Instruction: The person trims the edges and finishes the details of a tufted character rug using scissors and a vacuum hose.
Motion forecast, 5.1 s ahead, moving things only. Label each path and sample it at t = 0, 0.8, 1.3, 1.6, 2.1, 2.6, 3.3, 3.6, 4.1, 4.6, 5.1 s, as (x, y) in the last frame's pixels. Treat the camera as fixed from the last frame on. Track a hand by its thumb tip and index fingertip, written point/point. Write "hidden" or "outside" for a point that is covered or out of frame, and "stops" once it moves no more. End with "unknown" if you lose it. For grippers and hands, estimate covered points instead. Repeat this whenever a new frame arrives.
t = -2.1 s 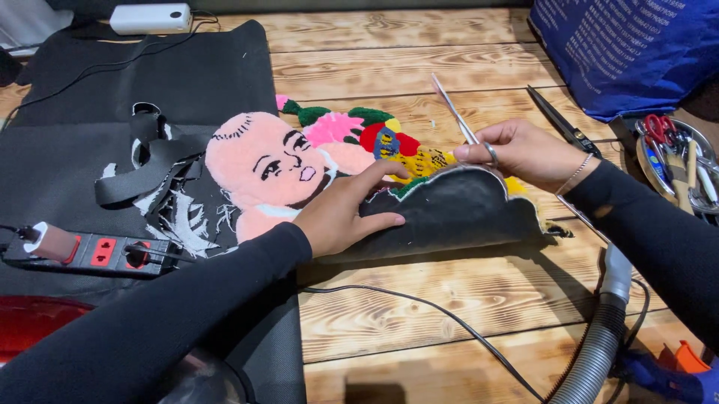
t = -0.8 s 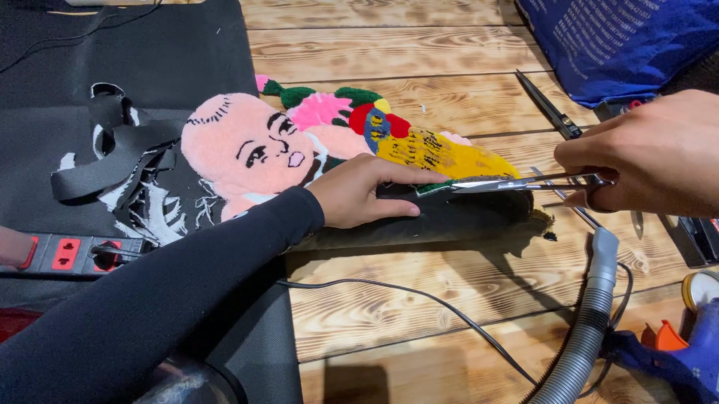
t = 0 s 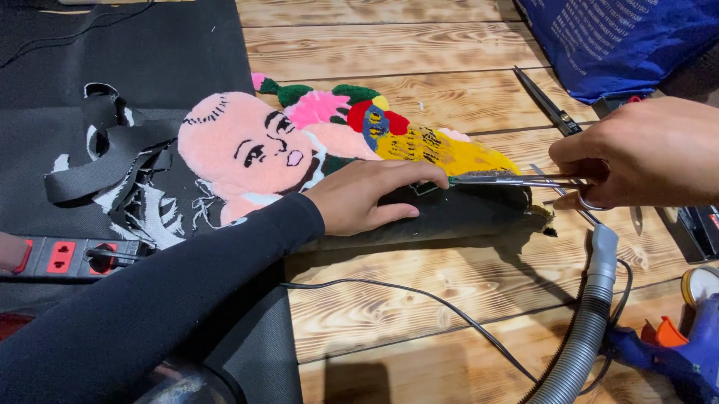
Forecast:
long silver scissors: (525, 181) (523, 188) (524, 187) (519, 187) (515, 189) (519, 190) (521, 195) (517, 195) (519, 191) (518, 196) (532, 199)
left hand: (418, 215)/(444, 178) (417, 219)/(448, 183) (416, 219)/(445, 186) (417, 221)/(446, 189) (416, 223)/(444, 191) (418, 225)/(445, 195) (419, 225)/(446, 194) (419, 226)/(447, 195) (421, 226)/(443, 197) stops
right hand: (573, 211)/(599, 179) (566, 211)/(594, 179) (565, 200)/(586, 177) (563, 201)/(571, 179) (572, 192)/(574, 176) (564, 202)/(566, 180) (576, 202)/(576, 186) (571, 201)/(577, 185) (573, 196)/(576, 180) (576, 197)/(582, 185) (592, 208)/(595, 199)

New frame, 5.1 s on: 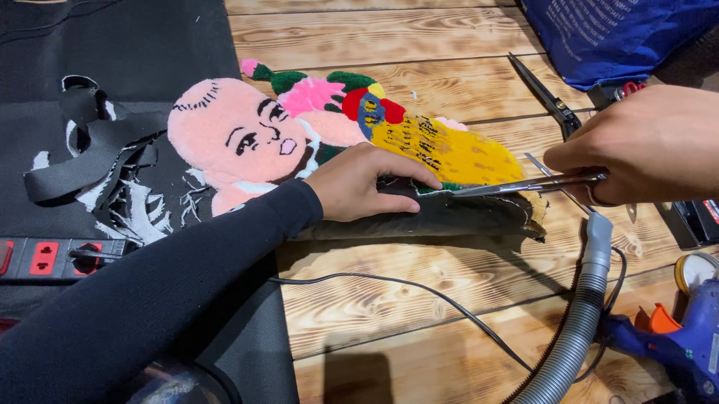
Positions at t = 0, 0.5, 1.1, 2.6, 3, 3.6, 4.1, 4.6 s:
long silver scissors: (528, 185) (522, 185) (515, 183) (517, 187) (518, 183) (517, 187) stops
right hand: (588, 193)/(591, 184) (575, 192)/(578, 180) (575, 186)/(579, 173) (580, 190)/(575, 180) (572, 189)/(574, 179) (576, 195)/(573, 181) (573, 184)/(569, 177) (584, 176)/(569, 166)

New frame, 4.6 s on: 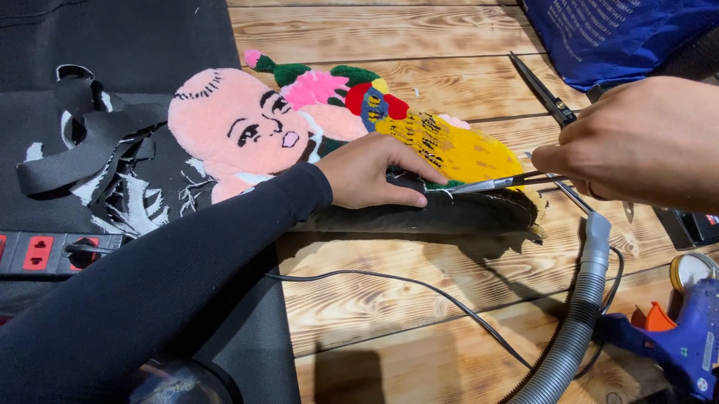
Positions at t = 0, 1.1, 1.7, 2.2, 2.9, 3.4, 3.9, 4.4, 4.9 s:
left hand: (423, 206)/(441, 182) (422, 205)/(442, 178) (423, 198)/(436, 174) (425, 196)/(431, 166) (423, 197)/(436, 175) stops
right hand: (584, 174)/(569, 164) (569, 178)/(544, 157) (565, 175)/(562, 163) (579, 168)/(571, 155) (574, 169)/(552, 146) (569, 173)/(545, 148) (564, 174)/(553, 152) (557, 171)/(547, 155) (573, 166)/(554, 157)

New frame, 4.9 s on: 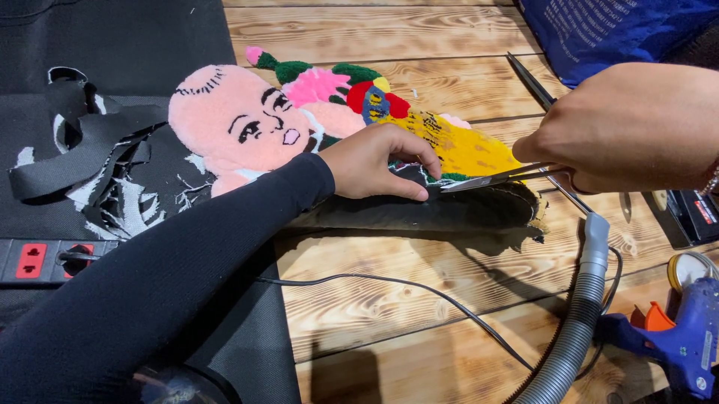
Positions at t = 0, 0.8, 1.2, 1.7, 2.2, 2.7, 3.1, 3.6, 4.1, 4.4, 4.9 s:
long silver scissors: (508, 177) (501, 175) (500, 174) (501, 173) (502, 178) (497, 177) (500, 178) (496, 178) stops
right hand: (573, 166)/(553, 158) (563, 165)/(556, 159) (561, 168)/(548, 158) (553, 174)/(537, 162) (567, 174)/(558, 164) (563, 182)/(550, 166) (572, 176)/(555, 164) (565, 183)/(547, 167) (558, 179)/(549, 164) (556, 175)/(545, 163) (560, 175)/(541, 159)

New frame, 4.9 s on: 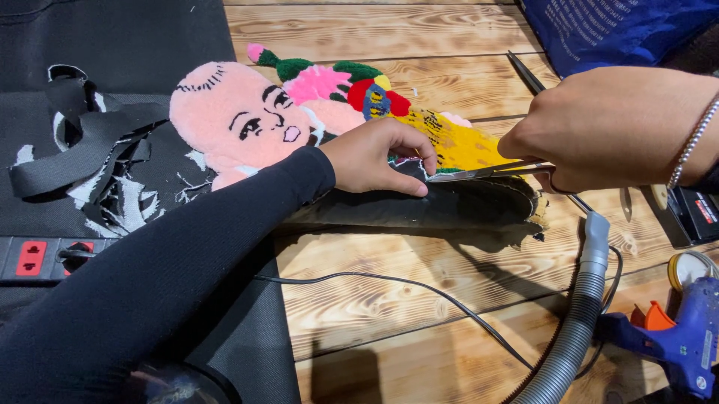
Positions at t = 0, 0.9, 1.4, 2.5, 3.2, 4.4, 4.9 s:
long silver scissors: (494, 172) (494, 171) (492, 170) (490, 168) (557, 140) (490, 260) (496, 247)
tufted child and rooster rug: (342, 132) (342, 133) (343, 133) (344, 133) (350, 145) (366, 152) (367, 149)
left hand: (423, 196)/(430, 176) (423, 197)/(430, 177) (424, 197)/(430, 177) (424, 195)/(429, 175) (440, 186)/(433, 166) (439, 189)/(433, 171) (442, 192)/(436, 164)
right hand: (563, 171)/(543, 155) (557, 176)/(547, 157) (552, 171)/(541, 157) (544, 167)/(537, 158) (529, 197)/(547, 193) (480, 307)/(495, 293) (496, 280)/(496, 262)

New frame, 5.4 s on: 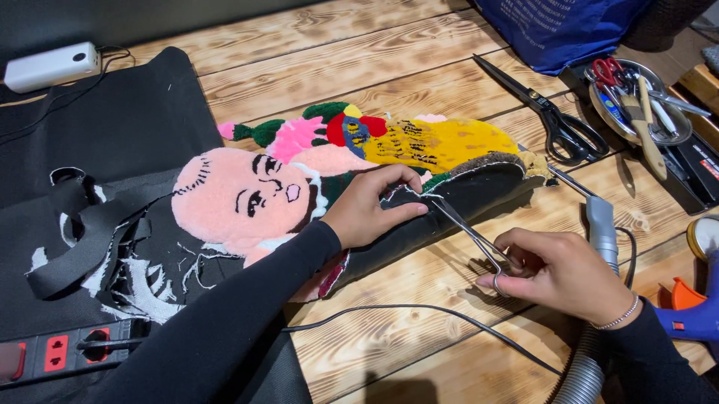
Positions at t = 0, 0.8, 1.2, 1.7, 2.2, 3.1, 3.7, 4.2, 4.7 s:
long silver scissors: (474, 236) (478, 230) (479, 227) (478, 226) (480, 218) (482, 217) (471, 230) stops
right hand: (481, 286)/(496, 251) (514, 274)/(514, 235) (525, 273)/(510, 226) (522, 271)/(506, 223) (537, 229)/(517, 212) (534, 232)/(512, 212) (500, 264)/(498, 232) (503, 267)/(506, 240) (505, 264)/(507, 245)

